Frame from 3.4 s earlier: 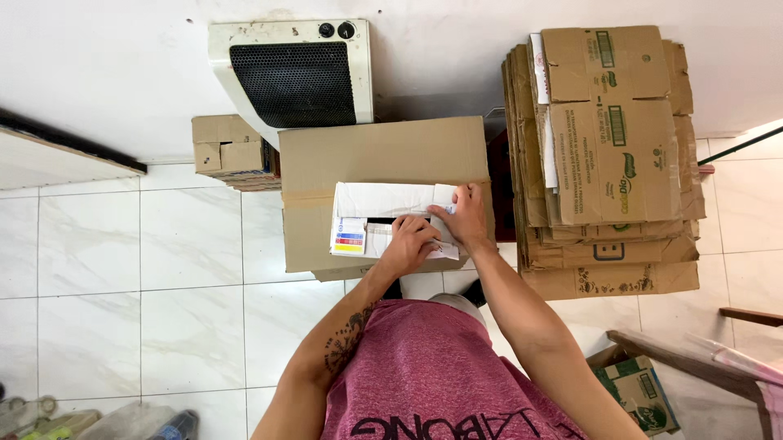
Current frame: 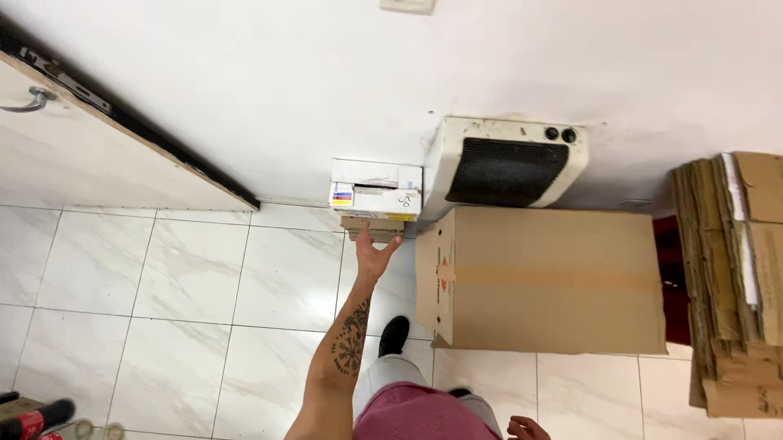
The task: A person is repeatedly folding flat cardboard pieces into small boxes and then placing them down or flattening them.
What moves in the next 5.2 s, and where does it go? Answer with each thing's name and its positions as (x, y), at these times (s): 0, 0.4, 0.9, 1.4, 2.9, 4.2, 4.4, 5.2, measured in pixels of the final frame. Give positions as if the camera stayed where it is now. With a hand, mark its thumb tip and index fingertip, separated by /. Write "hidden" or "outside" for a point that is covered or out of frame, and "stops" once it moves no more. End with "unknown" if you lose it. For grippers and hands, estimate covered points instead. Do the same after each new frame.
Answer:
brown cardboard box with green print: (763, 238) (763, 238) (763, 238) (772, 222) (644, 239) (549, 270) (547, 269) (554, 268)
left hand: (402, 233)/(369, 217) (514, 273)/(478, 237) (700, 341)/(681, 302) outside (600, 299)/(635, 283) (505, 252)/(482, 234) (510, 250)/(497, 221) (505, 247)/(525, 220)

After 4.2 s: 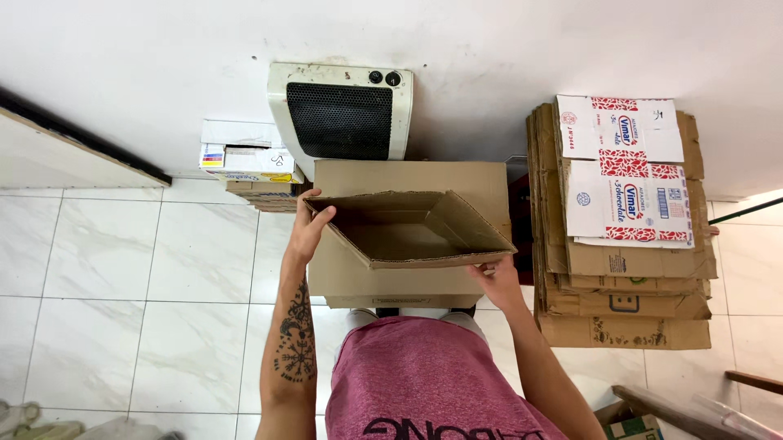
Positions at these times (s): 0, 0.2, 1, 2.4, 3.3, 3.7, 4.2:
brown cardboard box with green print: (410, 229) (405, 227) (404, 224) (412, 229) (410, 231) (418, 205) (410, 230)
left hand: (329, 206)/(319, 192) (335, 204)/(327, 177) (334, 203)/(351, 176) (361, 206)/(363, 195) (367, 209)/(343, 203) (326, 201)/(347, 200) (363, 233)/(347, 214)
right hand: (467, 265)/(483, 257) (461, 272)/(480, 258) (452, 270)/(460, 264) (466, 208)/(472, 212) (440, 232)/(475, 216) (495, 224)/(489, 221) (443, 274)/(472, 240)

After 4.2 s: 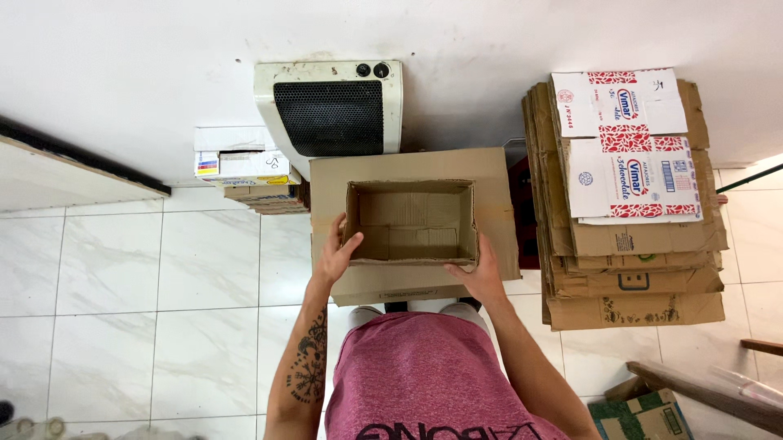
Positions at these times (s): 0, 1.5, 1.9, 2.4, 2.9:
left hand: (363, 229)/(346, 211) (398, 217)/(391, 187) (357, 177)/(370, 200) (373, 180)/(367, 199) (374, 205)/(368, 209)
right hand: (447, 265)/(475, 228) (428, 216)/(466, 192) (427, 217)/(467, 192) (430, 205)/(453, 198) (461, 198)/(465, 207)

